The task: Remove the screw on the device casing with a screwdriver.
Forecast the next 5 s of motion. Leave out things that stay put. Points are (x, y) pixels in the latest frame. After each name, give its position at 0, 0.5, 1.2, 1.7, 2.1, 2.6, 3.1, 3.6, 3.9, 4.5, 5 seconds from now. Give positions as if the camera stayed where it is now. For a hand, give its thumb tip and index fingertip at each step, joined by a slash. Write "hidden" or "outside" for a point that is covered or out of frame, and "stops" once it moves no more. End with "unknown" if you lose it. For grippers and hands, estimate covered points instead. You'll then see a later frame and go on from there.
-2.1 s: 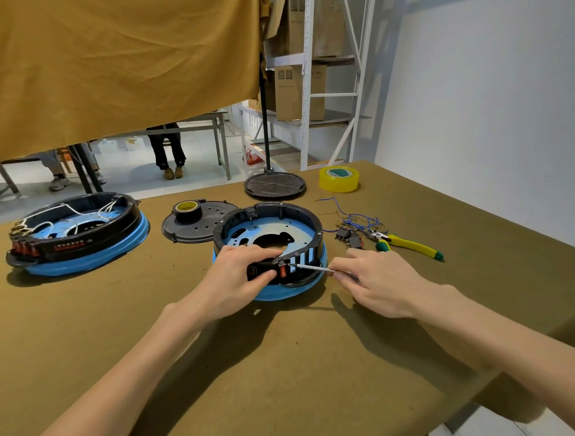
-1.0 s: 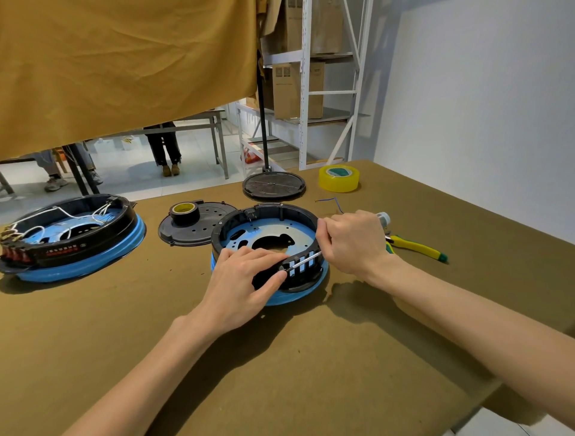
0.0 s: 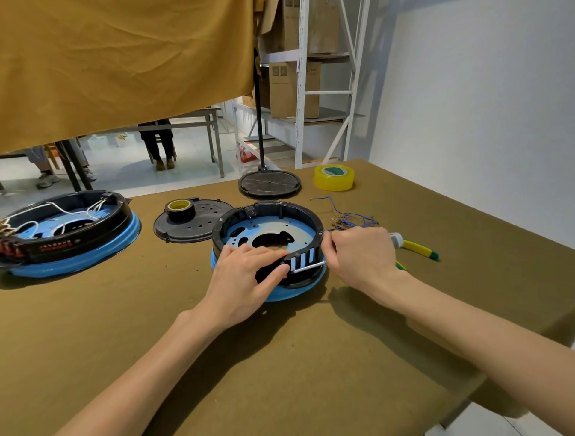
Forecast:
round black and blue device casing: (270, 250) (267, 250) (268, 250) (267, 249) (269, 250) (268, 253) (272, 277) (273, 272) (273, 272) (275, 264) (276, 261)
gray and white screwdriver: (323, 263) (317, 269) (352, 288) (353, 263) stops
small red and black switch: (285, 273) (285, 273) (285, 273) (287, 269) (353, 222) hidden hidden hidden hidden hidden hidden
small black socket piece: hidden hidden hidden hidden hidden hidden hidden (219, 261) (219, 261) (266, 273) (271, 270)
left hand: (287, 263)/(288, 246) (285, 256)/(287, 247) (286, 262)/(285, 249) (272, 260)/(281, 251) (275, 263)/(281, 253) (278, 268)/(285, 254) (235, 242)/(241, 227) (199, 241)/(215, 235) (215, 262)/(233, 261) (260, 281)/(265, 270) (265, 281)/(268, 269)
right hand: (327, 232)/(345, 257) (319, 228)/(324, 248) (341, 260)/(351, 268) (277, 274)/(297, 272) (349, 225)/(358, 231) (299, 232)/(307, 215) (309, 236)/(296, 220) (299, 225)/(286, 223) (300, 220)/(295, 221) (267, 285)/(266, 268) (278, 276)/(279, 269)

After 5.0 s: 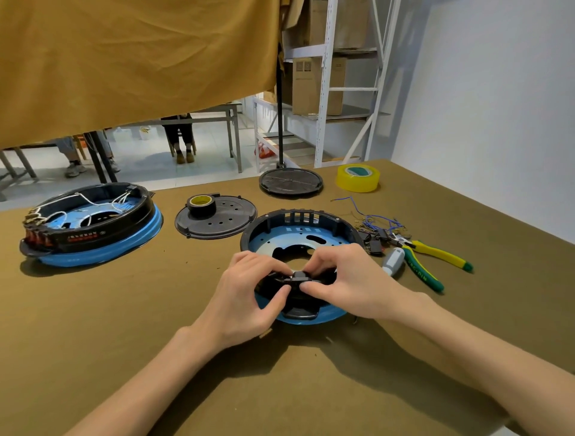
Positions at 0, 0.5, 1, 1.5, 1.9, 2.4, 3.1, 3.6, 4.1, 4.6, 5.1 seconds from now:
small black socket piece: (299, 277) (304, 271) (300, 274) (297, 275) (298, 277) (294, 276) (293, 274) (292, 273) (309, 248) (348, 227) (373, 223)
right hand: (302, 281)/(303, 274) (307, 278)/(306, 266) (307, 275)/(296, 258) (311, 276)/(301, 260) (308, 273)/(295, 258) (302, 275)/(289, 261) (305, 274)/(291, 259) (305, 274)/(292, 259) (317, 248)/(309, 231) (357, 233)/(351, 214) (370, 223)/(370, 216)

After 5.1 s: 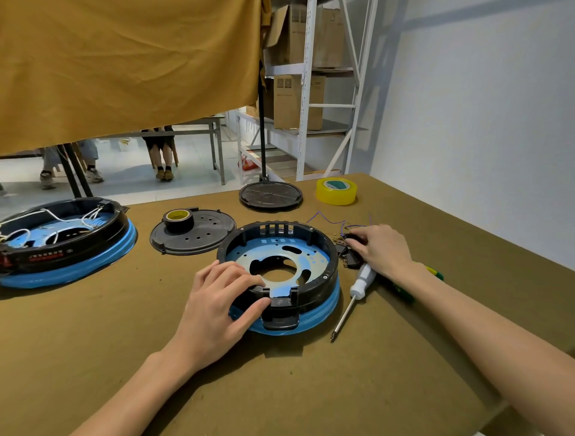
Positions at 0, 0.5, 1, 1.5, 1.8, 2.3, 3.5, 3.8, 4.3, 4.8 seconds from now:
round black and blue device casing: (279, 276) (272, 279) (265, 278) (266, 278) (266, 277) (266, 277) (265, 282) (266, 278) (263, 272) (258, 254)
gray and white screwdriver: (357, 292) (357, 292) (357, 292) (357, 292) (357, 292) (384, 316) (362, 290) (366, 284) (375, 270) (351, 261)
yellow and green pliers: (406, 286) (406, 286) (406, 286) (403, 276) (410, 276) (418, 264) stops
left hand: (266, 298)/(263, 281) (266, 299)/(259, 288) (265, 300)/(255, 288) (266, 301)/(255, 288) (265, 303)/(254, 289) (266, 302)/(255, 289) (310, 289)/(301, 270) (318, 289)/(320, 267) (308, 288)/(306, 267) (304, 292)/(307, 266)
right hand: (346, 236)/(346, 229) (317, 250)/(314, 255) (345, 242)/(349, 242) (376, 253)/(387, 253) (386, 271)/(392, 254) (357, 294)/(346, 280) (323, 251)/(319, 267) (325, 263)/(321, 274) (319, 256)/(322, 273) (305, 240)/(306, 251)

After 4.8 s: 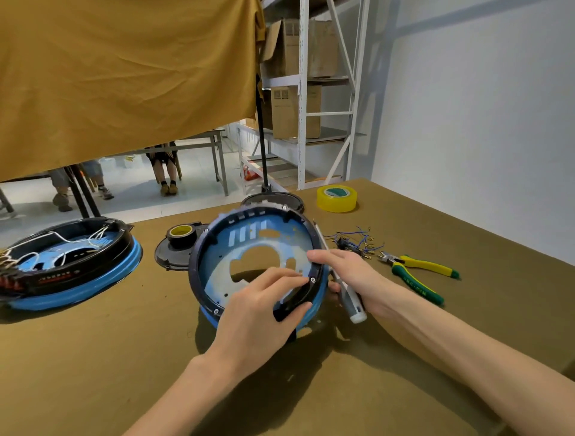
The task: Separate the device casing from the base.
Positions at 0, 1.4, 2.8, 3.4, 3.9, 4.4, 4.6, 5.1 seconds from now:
round black and blue device casing: (259, 268) (266, 248) (306, 321) (308, 323) (308, 323) (308, 322) (309, 322) (334, 339)
gray and white screwdriver: (340, 280) (324, 217) (278, 219) (273, 220) (262, 221) (258, 223) (261, 222) (265, 219)
left hand: (306, 304)/(308, 278) (276, 241)/(243, 205) (247, 260)/(262, 289) (246, 261)/(262, 287) (245, 262)/(263, 291) (245, 261)/(266, 291) (249, 261)/(266, 294) (263, 271)/(268, 314)
right hand: (305, 251)/(307, 262) (291, 199)/(291, 198) (271, 195)/(281, 185) (263, 197)/(272, 183) (240, 200)/(259, 179) (240, 194)/(252, 191) (239, 192)/(264, 194) (236, 194)/(252, 178)

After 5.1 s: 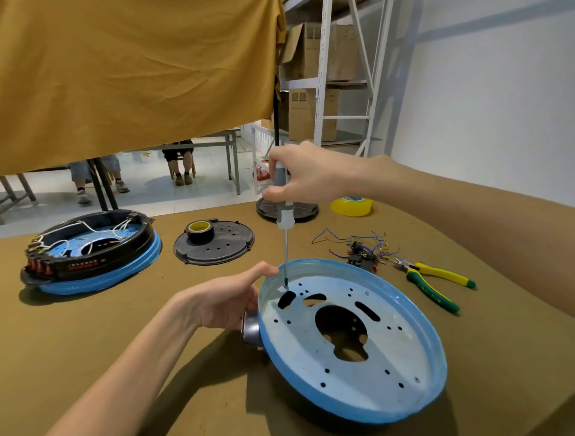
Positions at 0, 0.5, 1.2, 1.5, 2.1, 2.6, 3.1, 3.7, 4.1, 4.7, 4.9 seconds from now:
gray and white screwdriver: (286, 218) (272, 241) (283, 244) (286, 248) (287, 246) (279, 243) (286, 244) (284, 245) (283, 246) (288, 245) (282, 248)
left hand: (281, 269)/(283, 311) (271, 306)/(270, 333) (274, 305)/(274, 331) (273, 304)/(274, 331) (272, 303)/(273, 330) (272, 302)/(272, 327) stops
right hand: (260, 193)/(275, 178) (255, 214)/(258, 189) (257, 209)/(281, 196) (273, 225)/(276, 200) (270, 213)/(290, 208) (273, 227)/(263, 203) (263, 221)/(281, 200) (275, 226)/(272, 210) (276, 231)/(264, 210) (261, 209)/(292, 203) (273, 235)/(262, 211)

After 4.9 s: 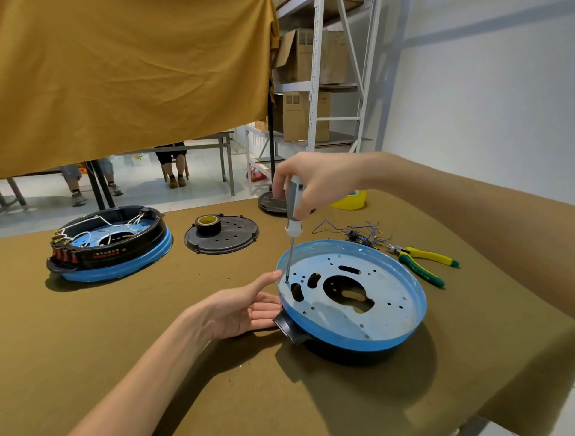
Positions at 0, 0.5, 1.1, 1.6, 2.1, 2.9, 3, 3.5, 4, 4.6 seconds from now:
round black and blue device casing: (349, 299) (350, 298) (351, 299) (352, 298) (351, 299) (307, 297) stops
gray and white screwdriver: (294, 227) (299, 224) (292, 227) (293, 225) (297, 222) (370, 257) (372, 266) (375, 270) (378, 276) (378, 276)
left hand: (286, 275)/(283, 301) (285, 276)/(283, 302) (285, 275)/(283, 302) (284, 275)/(284, 302) (285, 275)/(283, 303) (245, 277)/(245, 302) (243, 280)/(245, 305) (244, 284)/(244, 309) (244, 281)/(250, 310) (244, 281)/(249, 310)
right hand: (287, 216)/(276, 196) (271, 196)/(294, 191) (290, 218)/(275, 199) (271, 201)/(289, 191) (286, 203)/(287, 191) (368, 260)/(375, 257) (360, 269)/(369, 262) (292, 247)/(291, 250) (244, 281)/(241, 284) (235, 283)/(246, 285)

